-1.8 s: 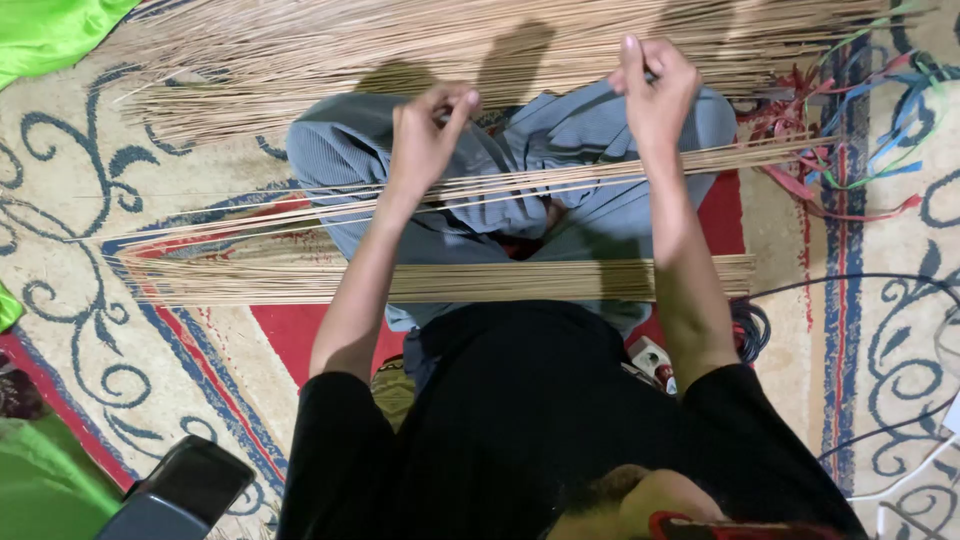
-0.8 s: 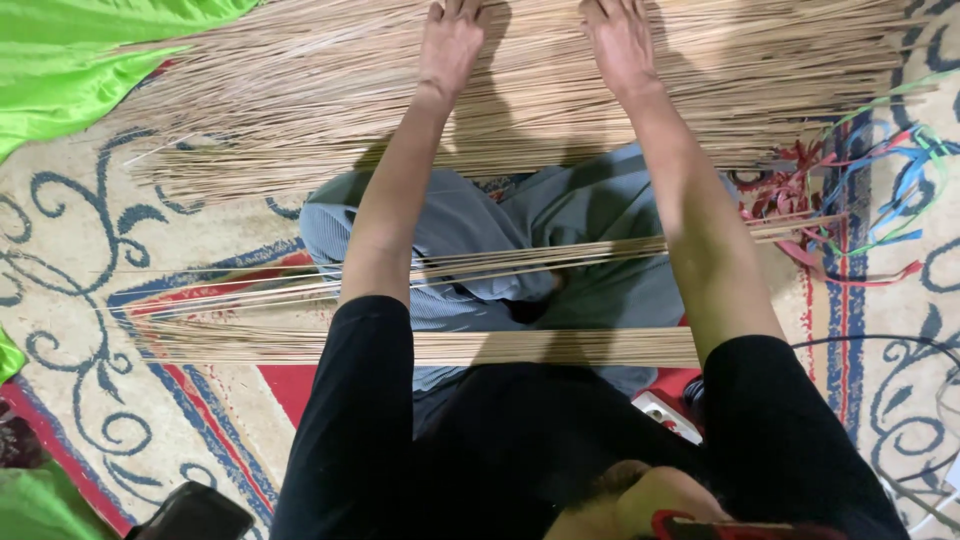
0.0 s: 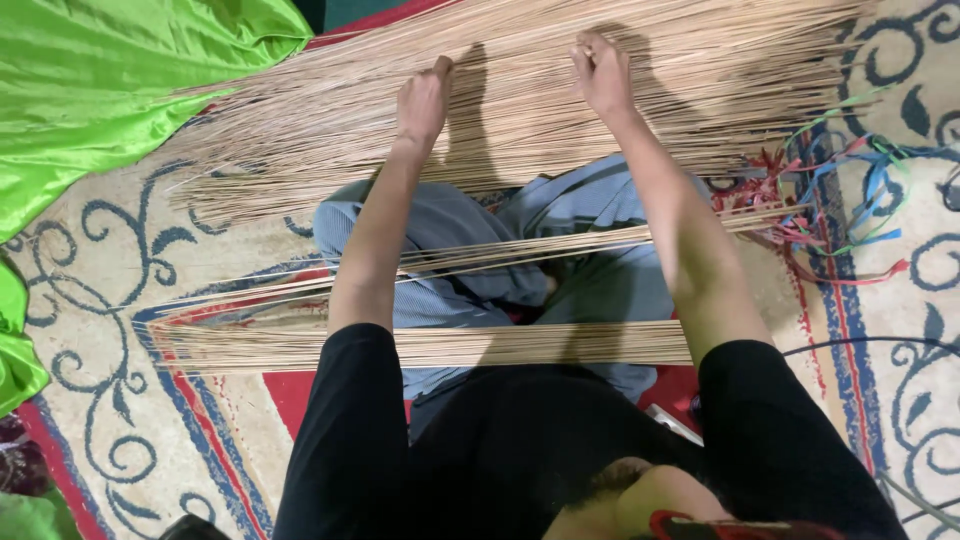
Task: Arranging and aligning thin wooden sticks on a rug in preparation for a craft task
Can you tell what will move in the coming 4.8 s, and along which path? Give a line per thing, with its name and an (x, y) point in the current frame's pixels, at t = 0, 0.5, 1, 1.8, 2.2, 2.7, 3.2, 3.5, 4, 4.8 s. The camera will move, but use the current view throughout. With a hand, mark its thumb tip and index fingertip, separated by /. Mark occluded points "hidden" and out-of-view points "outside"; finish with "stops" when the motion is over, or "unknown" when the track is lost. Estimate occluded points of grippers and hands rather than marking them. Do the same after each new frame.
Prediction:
single thin wooden stick: hidden (448, 134) (417, 268) (364, 306) (345, 311) (341, 311) (344, 285) (346, 286) (372, 301) (375, 282)
left hand: (451, 71)/(447, 71) (412, 145)/(380, 152) (380, 264)/(386, 246) (452, 288)/(481, 287) (475, 289)/(513, 299) (464, 289)/(504, 299) (463, 286)/(499, 302) (465, 283)/(501, 302) (416, 293)/(451, 277) (439, 281)/(473, 286)
right hand: (578, 47)/(577, 37) (586, 125)/(617, 138) (666, 239)/(648, 233) (618, 284)/(582, 278) (607, 290)/(570, 288) (600, 291)/(559, 286) (598, 284)/(558, 289) (598, 279)/(559, 285) (612, 272)/(582, 268) (585, 283)/(551, 294)

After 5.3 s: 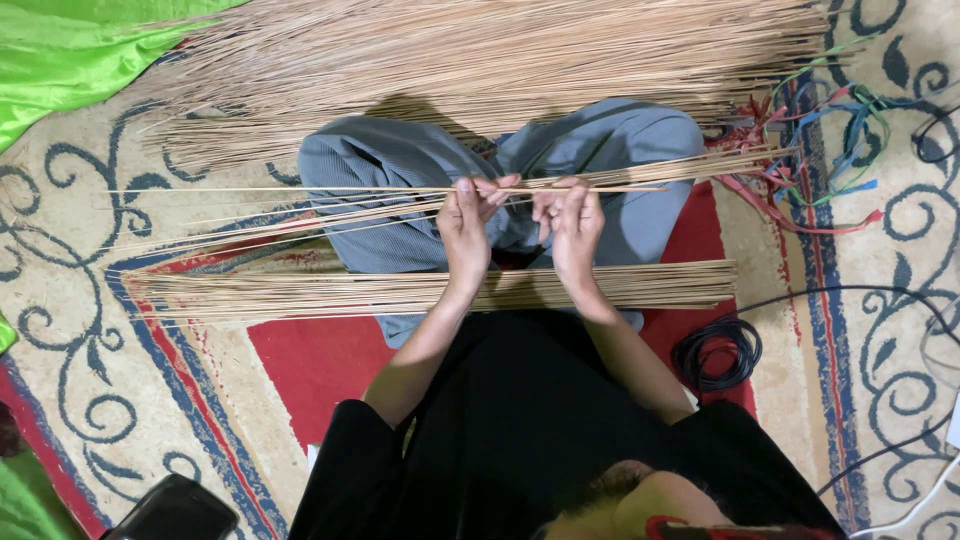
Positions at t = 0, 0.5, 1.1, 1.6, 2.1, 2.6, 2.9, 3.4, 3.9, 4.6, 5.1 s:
single thin wooden stick: (390, 189) (425, 193) (442, 189) (485, 195) (508, 192) (525, 184) (551, 185) (561, 183) (578, 180) (611, 181) (600, 173)
left hand: (464, 182)/(497, 188) (428, 188)/(461, 194) (431, 182)/(464, 189) (438, 188)/(472, 188) (450, 179)/(482, 184) (451, 183)/(485, 177) (441, 187)/(470, 191) (455, 184)/(485, 186) (428, 187)/(460, 187) (473, 186)/(498, 186) (416, 187)/(449, 191)
right hand: (580, 189)/(554, 186) (590, 175)/(552, 190) (587, 170)/(554, 181) (569, 178)/(539, 192) (575, 171)/(545, 191) (560, 178)/(535, 183) (573, 171)/(542, 191) (573, 176)/(545, 182) (571, 172)/(549, 197) (551, 179)/(536, 186) (553, 168)/(537, 195)

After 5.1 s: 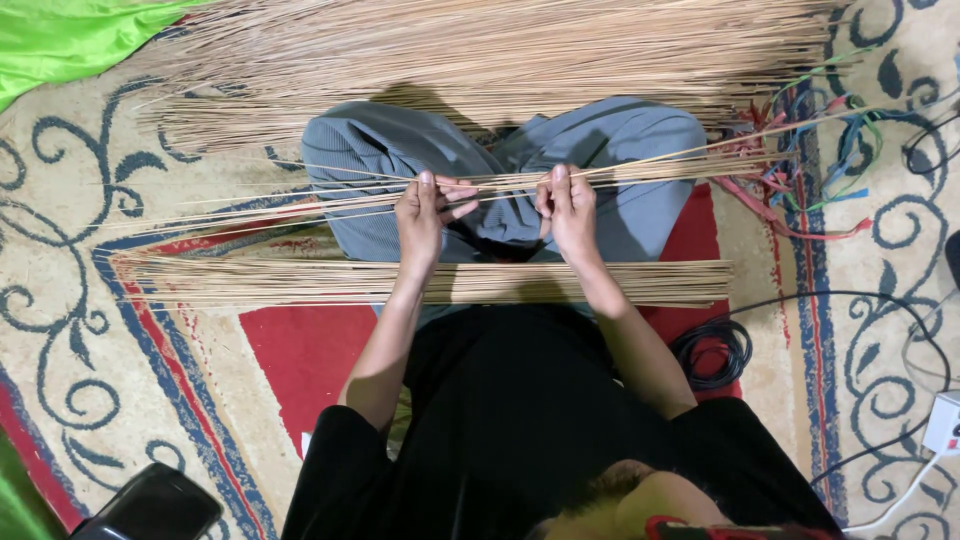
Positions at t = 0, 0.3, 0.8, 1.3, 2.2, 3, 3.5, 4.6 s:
single thin wooden stick: (607, 168) (571, 165) (527, 176) (442, 183) (419, 197) (437, 192) (454, 202) hidden
left hand: (423, 174)/(455, 181) (367, 173)/(403, 175) (434, 176)/(450, 177) (416, 181)/(440, 174) (459, 179)/(485, 190) (365, 200)/(370, 201) (395, 204)/(404, 215) (464, 26)/(461, 20)
right hand: (561, 162)/(543, 188) (636, 149)/(619, 158) (603, 163)/(583, 170) (615, 163)/(584, 166) (612, 168)/(578, 176) (686, 170)/(687, 164) (665, 178)/(666, 184) (569, 23)/(585, 27)

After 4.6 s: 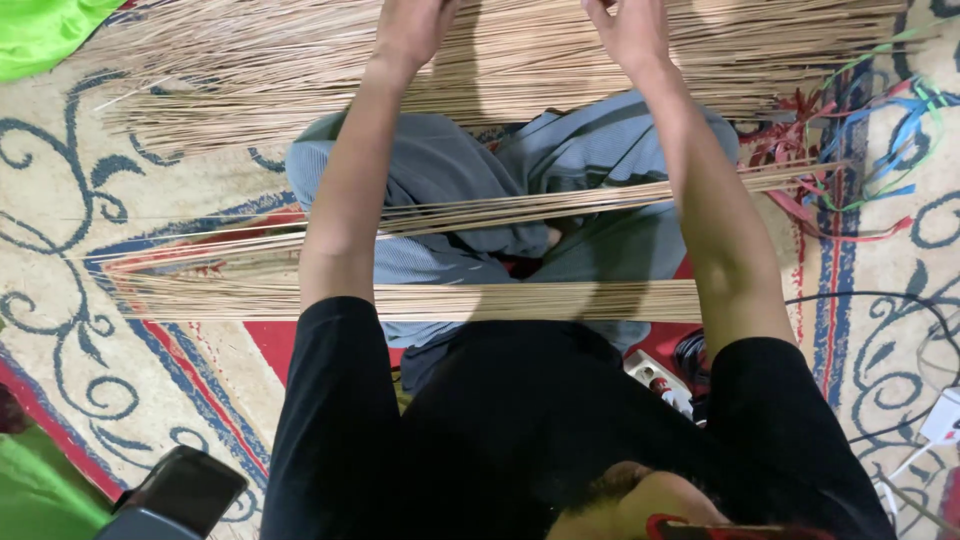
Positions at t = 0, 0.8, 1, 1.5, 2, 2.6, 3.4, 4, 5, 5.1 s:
single thin wooden stick: hidden hidden hidden hidden (590, 125) (567, 209) (479, 240) (440, 234) (392, 230) (390, 234)
left hand: (460, 7)/(456, 0) (449, 108)/(464, 90) (450, 85)/(469, 55) (454, 71)/(470, 35) (452, 123)/(428, 132) (394, 210)/(394, 191) (447, 238)/(480, 232) (465, 229)/(498, 228) (441, 225)/(475, 220) (464, 228)/(496, 223)
right hand: outside/(606, 3) (570, 73)/(568, 73) (574, 64)/(569, 58) (592, 52)/(579, 55) (604, 114)/(642, 137) (679, 207)/(699, 199) (619, 229)/(594, 219) (603, 229)/(581, 222) (641, 219)/(605, 213) (610, 220)/(578, 217)

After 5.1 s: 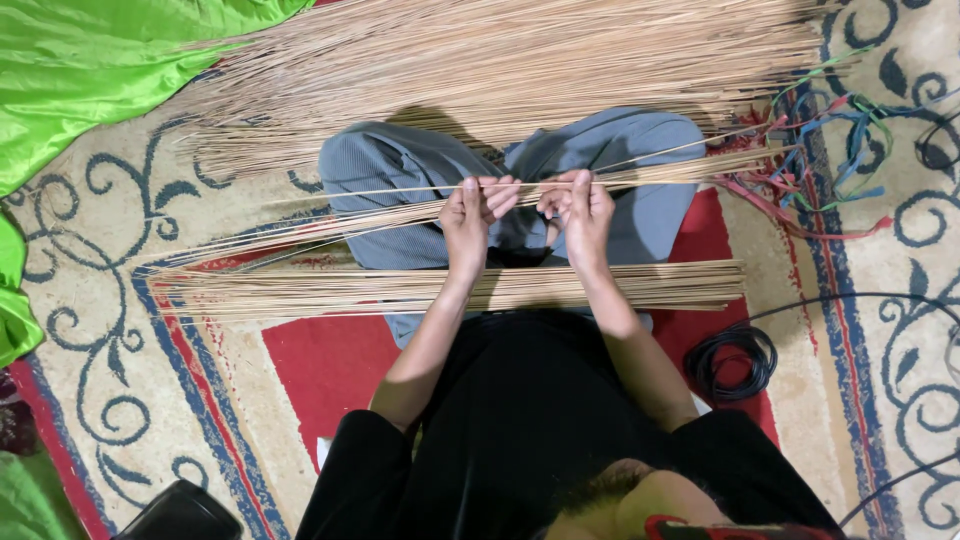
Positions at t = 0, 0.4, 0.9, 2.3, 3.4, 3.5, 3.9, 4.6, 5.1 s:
single thin wooden stick: (405, 189) (404, 186) (433, 187) (517, 178) (553, 175) (554, 173) (554, 171) (532, 184) (520, 177)
left hand: (466, 181)/(494, 181) (431, 182)/(464, 184) (457, 178)/(486, 182) (403, 178)/(436, 182) (372, 184)/(413, 184) (361, 188)/(403, 187) (349, 188)/(388, 185) (450, 187)/(458, 176) (430, 190)/(413, 172)
right hand: (589, 172)/(563, 177) (608, 164)/(580, 176) (594, 175)/(569, 181) (611, 158)/(592, 167) (606, 160)/(588, 169) (615, 158)/(595, 164) (635, 158)/(617, 163) (587, 172)/(561, 176) (635, 160)/(637, 148)

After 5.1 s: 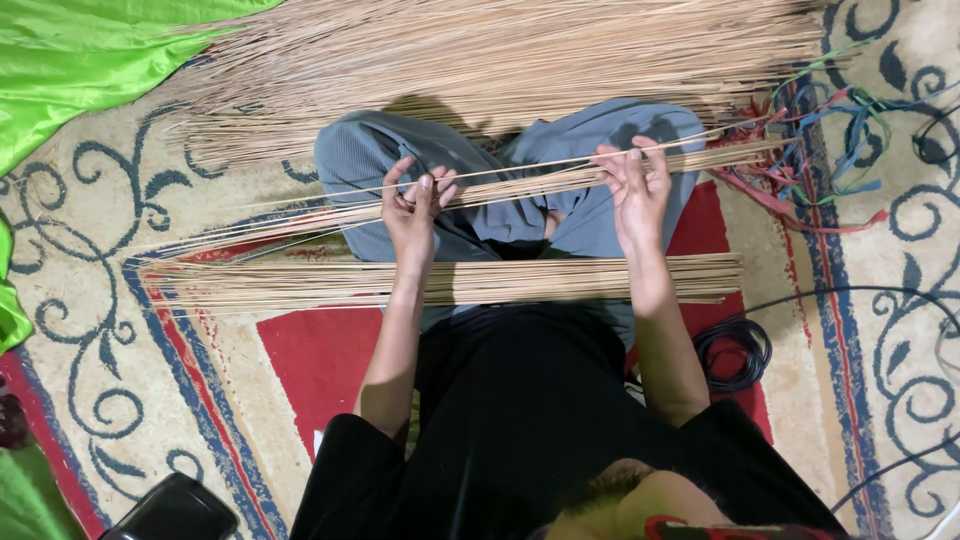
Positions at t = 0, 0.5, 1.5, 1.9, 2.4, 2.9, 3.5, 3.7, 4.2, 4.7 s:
slim bundle of thin wooden sticks: (487, 192) (487, 192) (487, 192) (487, 192) (487, 192) (487, 192) (503, 188) (505, 192) (466, 196) (414, 194)
single thin wooden stick: (518, 168) (507, 167) (474, 175) (459, 183) (468, 185) (469, 191) hidden hidden hidden hidden
left hand: (426, 180)/(408, 162) (424, 177)/(412, 162) (418, 176)/(405, 162) (428, 181)/(419, 171) (390, 186)/(399, 186) (366, 192)/(378, 217) (503, 201)/(498, 181) (492, 192)/(482, 194) (475, 203)/(452, 197) (469, 197)/(445, 198)
right hand: (635, 150)/(636, 138) (653, 146)/(652, 134) (686, 143)/(681, 136) (681, 146)/(678, 141) (683, 154)/(678, 155) (675, 149)/(669, 170) (580, 191)/(582, 152) (584, 183)/(585, 171) (592, 197)/(596, 186) (555, 191)/(567, 171)

